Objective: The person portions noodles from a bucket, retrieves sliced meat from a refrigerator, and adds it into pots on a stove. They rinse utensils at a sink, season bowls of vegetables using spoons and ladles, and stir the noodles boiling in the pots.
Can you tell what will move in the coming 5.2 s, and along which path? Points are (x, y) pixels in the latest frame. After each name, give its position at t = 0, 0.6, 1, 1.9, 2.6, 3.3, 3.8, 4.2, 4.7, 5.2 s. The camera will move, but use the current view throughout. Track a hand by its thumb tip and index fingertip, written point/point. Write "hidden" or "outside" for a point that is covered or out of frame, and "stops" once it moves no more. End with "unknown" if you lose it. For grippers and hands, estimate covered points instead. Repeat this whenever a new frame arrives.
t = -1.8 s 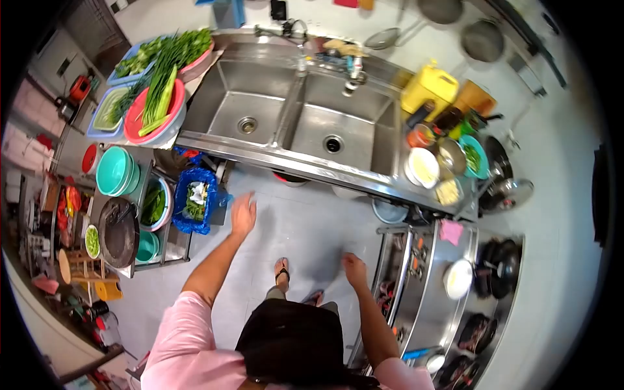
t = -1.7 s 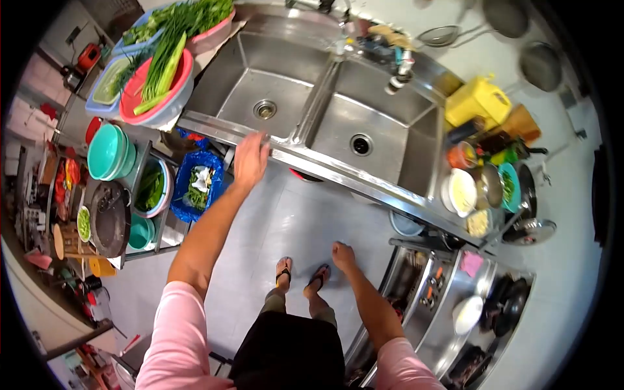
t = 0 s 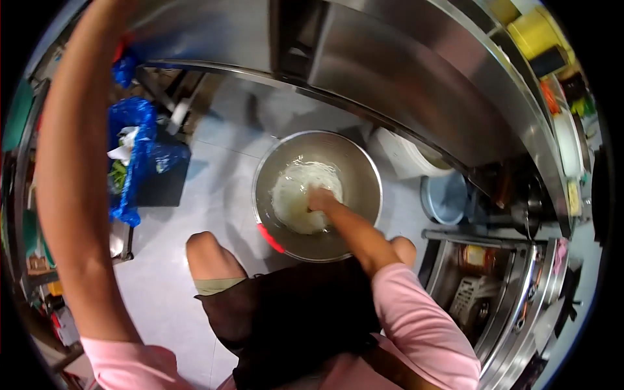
bunch of white noodles: hidden (306, 205) (314, 197) (365, 146) (318, 130) (317, 172) (315, 158) (276, 157) (305, 188) (290, 170)

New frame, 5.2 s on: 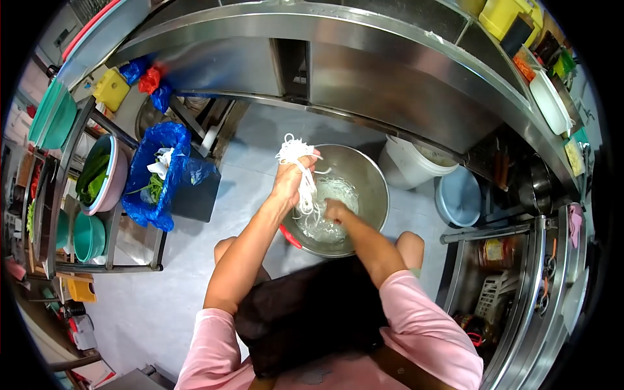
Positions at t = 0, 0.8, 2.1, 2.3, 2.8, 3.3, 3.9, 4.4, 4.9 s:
bunch of white noodles: (299, 166) (302, 161) (308, 169) (318, 178) (307, 154) (269, 117) hidden hidden hidden
left hand: (315, 158)/(316, 154) (310, 150)/(315, 151) (305, 151)/(315, 155) (310, 156)/(322, 160) (321, 156)/(320, 145) (305, 71)/(301, 51) unknown
right hand: (323, 214)/(323, 207) (320, 149)/(325, 150) (307, 158)/(310, 161) (310, 149)/(312, 156) (355, 167)/(353, 163) (352, 189)/(358, 158) unknown

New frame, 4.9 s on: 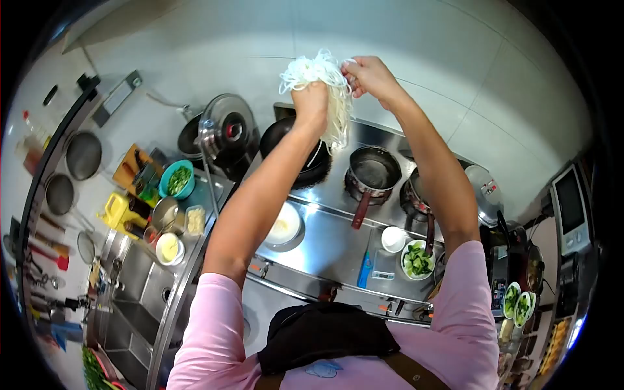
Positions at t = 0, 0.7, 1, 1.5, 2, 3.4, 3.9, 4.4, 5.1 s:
bunch of white noodles: (320, 85) (375, 174) stops
left hand: (324, 71)/(327, 68) (382, 151)/(381, 149) (325, 166)/(326, 162) (227, 384)/(235, 386) outside outside outside (194, 359)/(196, 360) (306, 354)/(302, 358)
right hand: (345, 66)/(343, 77) (390, 146)/(388, 148) (391, 140)/(390, 138) (263, 231)/(263, 236) (162, 324)/(161, 323) (186, 330)/(187, 329) (203, 326)/(203, 325) (257, 345)/(259, 341) outside

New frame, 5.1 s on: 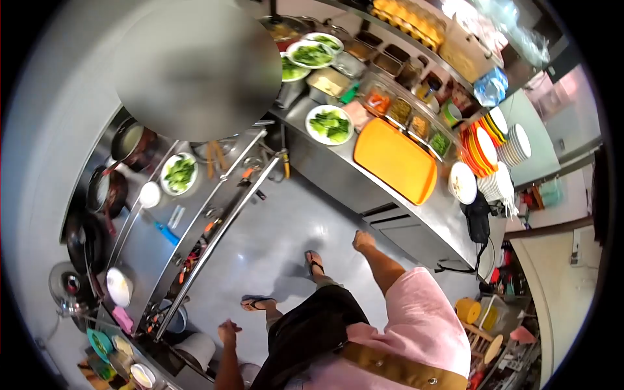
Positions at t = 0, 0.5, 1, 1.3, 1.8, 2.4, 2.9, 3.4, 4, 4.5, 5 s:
steel refrigerator door: (336, 177) (347, 187) (309, 205) (302, 217) (292, 226) (290, 233) (296, 232) (303, 229) (309, 177) (327, 175) (327, 175)
clear plastic container of sliced meat: hidden hidden hidden hidden (392, 173) (377, 182) (372, 191) (370, 204) (355, 224) (235, 259) (155, 260)
clear plastic lid: hidden hidden hidden hidden (394, 170) (378, 179) (373, 187) (371, 201) (354, 221) (232, 258) (153, 259)
left hand: (229, 318)/(234, 323) (294, 275)/(288, 264) (323, 246)/(305, 239) (313, 254)/(295, 246) (309, 259)/(289, 256) (307, 259)/(288, 255) (308, 257)/(290, 253) (308, 253)/(293, 245) (340, 252)/(328, 245) (220, 280)/(227, 277) (155, 283)/(158, 283)
right hand: (355, 237)/(357, 236) (385, 220)/(387, 212) (370, 205)/(367, 208) (382, 197)/(375, 198) (398, 177)/(395, 179) (382, 184)/(377, 185) (380, 193)/(374, 195) (378, 208)/(374, 211) (372, 236)/(366, 233) (245, 259)/(248, 252) (158, 263)/(171, 258)

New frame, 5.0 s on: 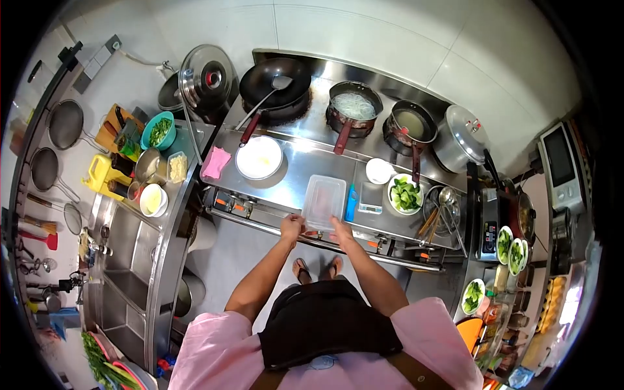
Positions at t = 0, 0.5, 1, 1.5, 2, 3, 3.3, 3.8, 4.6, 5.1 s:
clear plastic container of sliced meat: (324, 205) (322, 195) (323, 191) stops
clear plastic lid: (324, 202) (323, 192) (324, 189) (324, 189) (324, 189) (324, 189) (324, 189) (324, 189) (321, 188) (283, 161)
large white bowl with seasoning: (259, 158) (259, 158) (258, 163) (378, 235) (527, 295) (536, 249) (543, 241) hidden hidden hidden
left hand: (304, 216)/(302, 217) (305, 204)/(296, 207) (258, 181)/(258, 183) (351, 227)/(349, 232) (444, 258)/(440, 257) (419, 256)/(413, 251) (354, 241)/(351, 244) (305, 204)/(299, 210) (309, 200)/(297, 207) (272, 181)/(269, 180)
right hand: (331, 217)/(334, 222) (327, 210)/(340, 210) (344, 212)/(349, 209) (404, 243)/(404, 245) (523, 311)/(519, 312) (533, 259)/(530, 260) (546, 258)/(545, 257) (378, 206)/(376, 201) (334, 184)/(342, 167) (357, 185)/(358, 183)

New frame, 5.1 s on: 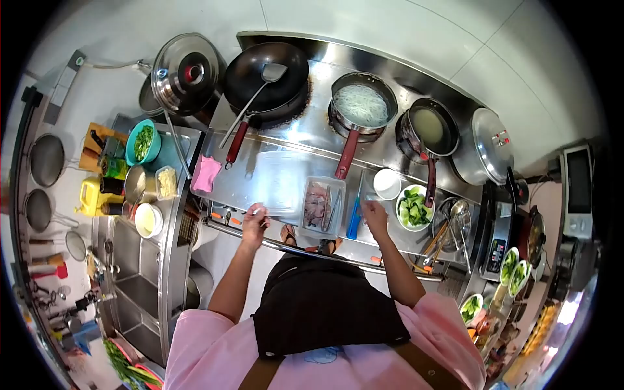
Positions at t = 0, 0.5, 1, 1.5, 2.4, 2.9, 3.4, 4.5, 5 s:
clear plastic container of sliced meat: (322, 207) (322, 207) (323, 204) (309, 230) (305, 204) (294, 185) (303, 172) stops
clear plastic lid: (276, 183) (258, 193) stops
small metal tongs: (333, 210) (328, 201) (327, 209) (323, 217) (311, 213) (311, 198) (380, 113) (334, 161) (368, 100)
slice of raw meat: hidden hidden hidden hidden hidden (281, 191) (364, 103) (354, 106) hidden
slice of raw meat: hidden hidden hidden hidden hidden hidden hidden (309, 151) (356, 96)
left hand: (265, 209)/(262, 206) (258, 215)/(248, 207) (305, 222)/(300, 212) (291, 231)/(295, 229) (279, 215)/(282, 207) (264, 198)/(268, 188) (273, 185)/(281, 179) (270, 190)/(272, 179) (271, 188)/(273, 179)
right hand: (362, 206)/(363, 202) (322, 217)/(328, 218) (327, 221)/(330, 224) (335, 226)/(338, 225) (323, 227)/(328, 221) (325, 208)/(325, 200) (382, 121)/(387, 121) (338, 169)/(339, 161) (370, 107)/(377, 103)

